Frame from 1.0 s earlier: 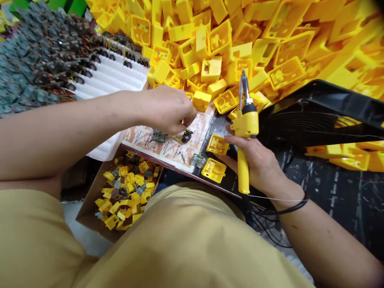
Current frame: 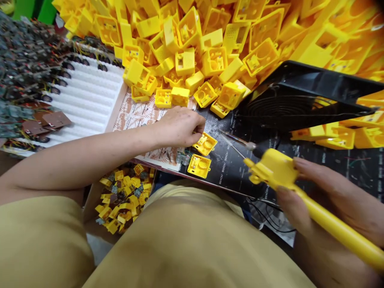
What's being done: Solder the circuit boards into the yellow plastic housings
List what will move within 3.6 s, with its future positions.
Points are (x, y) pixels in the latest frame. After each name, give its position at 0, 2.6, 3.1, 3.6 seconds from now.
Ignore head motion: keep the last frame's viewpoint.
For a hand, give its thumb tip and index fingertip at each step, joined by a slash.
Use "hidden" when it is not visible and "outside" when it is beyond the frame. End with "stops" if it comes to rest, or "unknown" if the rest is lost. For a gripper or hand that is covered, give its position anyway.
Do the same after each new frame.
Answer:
yellow soldering gun: (285, 182) (269, 187) (295, 171) (287, 161)
yellow plastic housing: (205, 94) (205, 94) (209, 93) (204, 124)
left hand: (195, 134)/(195, 135) (196, 142)/(190, 144) (207, 113)/(200, 109) (190, 108)/(193, 113)
right hand: (271, 182)/(300, 157) (268, 191)/(270, 192) (279, 175)/(308, 156) (260, 170)/(275, 146)

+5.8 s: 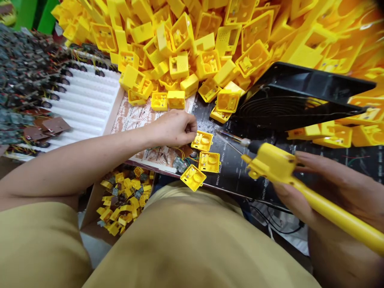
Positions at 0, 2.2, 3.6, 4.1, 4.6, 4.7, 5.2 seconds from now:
yellow soldering gun: (285, 178) (267, 172) (281, 165) (257, 144) (238, 126) (234, 123) (192, 114)
yellow plastic housing: (176, 99) (176, 99) (176, 99) (180, 113) (184, 127) (183, 127) (182, 124)
left hand: (189, 136)/(191, 138) (191, 141)/(190, 143) (193, 136)/(195, 134) (198, 111)/(202, 104) (180, 119)/(193, 120) (175, 115)/(187, 115) (160, 132)/(168, 132)
right hand: (276, 182)/(294, 154) (251, 178)/(262, 162) (266, 177)/(304, 146) unknown

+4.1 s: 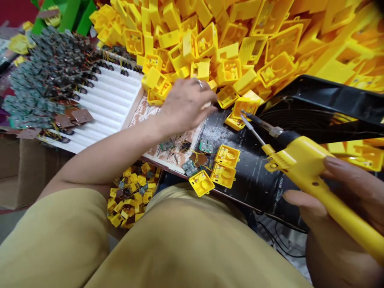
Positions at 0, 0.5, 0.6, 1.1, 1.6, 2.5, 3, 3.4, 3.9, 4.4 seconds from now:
yellow soldering gun: (275, 153) (256, 133) (252, 130) (208, 117) (216, 124) (242, 146) (262, 163) (256, 165) (239, 164) hidden
yellow plastic housing: (197, 115) (198, 129) (197, 129) (197, 125) (199, 138) stops
left hand: (214, 115)/(218, 108) (195, 121)/(207, 123) (190, 116)/(202, 118) (174, 131)/(180, 132) (178, 139)/(182, 140) (186, 134)/(189, 134) (189, 132)/(192, 132) (188, 131)/(191, 132) (189, 131)/(190, 130) (185, 136)/(186, 137)

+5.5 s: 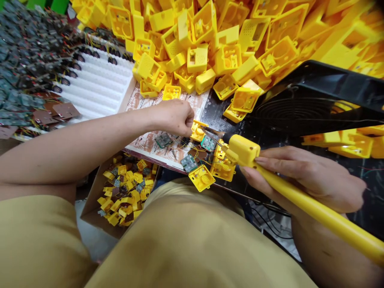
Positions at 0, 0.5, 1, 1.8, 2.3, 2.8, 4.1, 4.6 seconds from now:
yellow soldering gun: (255, 162) (256, 158) (253, 157) (248, 156) (237, 158) (263, 154) hidden (266, 140)
small wired circuit board: hidden (175, 131) (175, 133) hidden hidden hidden hidden (208, 126)
left hand: (185, 131)/(184, 131) (185, 121)/(187, 122) (185, 121)/(186, 122) (192, 118)/(192, 122) (192, 117)/(191, 120) (193, 116)/(192, 119) (192, 117)/(194, 120) (173, 99)/(179, 101)
right hand: (244, 168)/(250, 166) (247, 162)/(267, 136) unknown

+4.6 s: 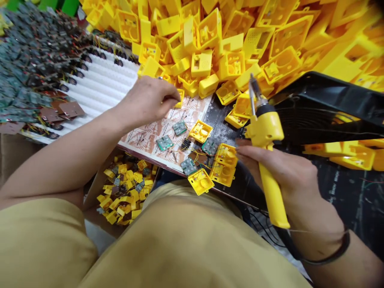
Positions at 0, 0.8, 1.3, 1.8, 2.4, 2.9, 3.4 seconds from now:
yellow soldering gun: (266, 148) (241, 124) (237, 117) (206, 112) (211, 120) (256, 144) (240, 160)
yellow plastic housing: (201, 131) (228, 136) (225, 132) stops
yellow plastic housing: (179, 98) (193, 123) (198, 128) (193, 124) (193, 130) stops
small wired circuit board: (164, 143) (164, 143) (164, 143) (175, 138) (171, 140) hidden hidden
left hand: (176, 102)/(182, 105) (180, 112)/(197, 107) (192, 133)/(199, 134) (177, 143)/(183, 134) (180, 132)/(184, 132) (180, 128)/(183, 128) (181, 131)/(182, 131)
right hand: (236, 159)/(232, 149) (223, 142)/(218, 129) (215, 139)/(213, 124) (194, 135)/(190, 119) (195, 140)/(192, 125) (240, 159)/(251, 116) (229, 165)/(234, 155)

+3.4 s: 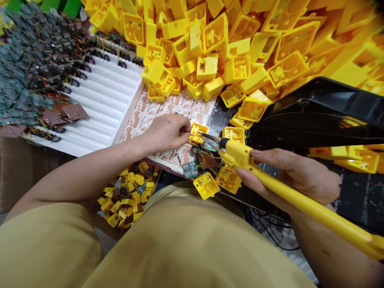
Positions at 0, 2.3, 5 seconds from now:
left hand: (185, 134)/(186, 134) (189, 125)/(191, 126) (199, 171)/(213, 136)

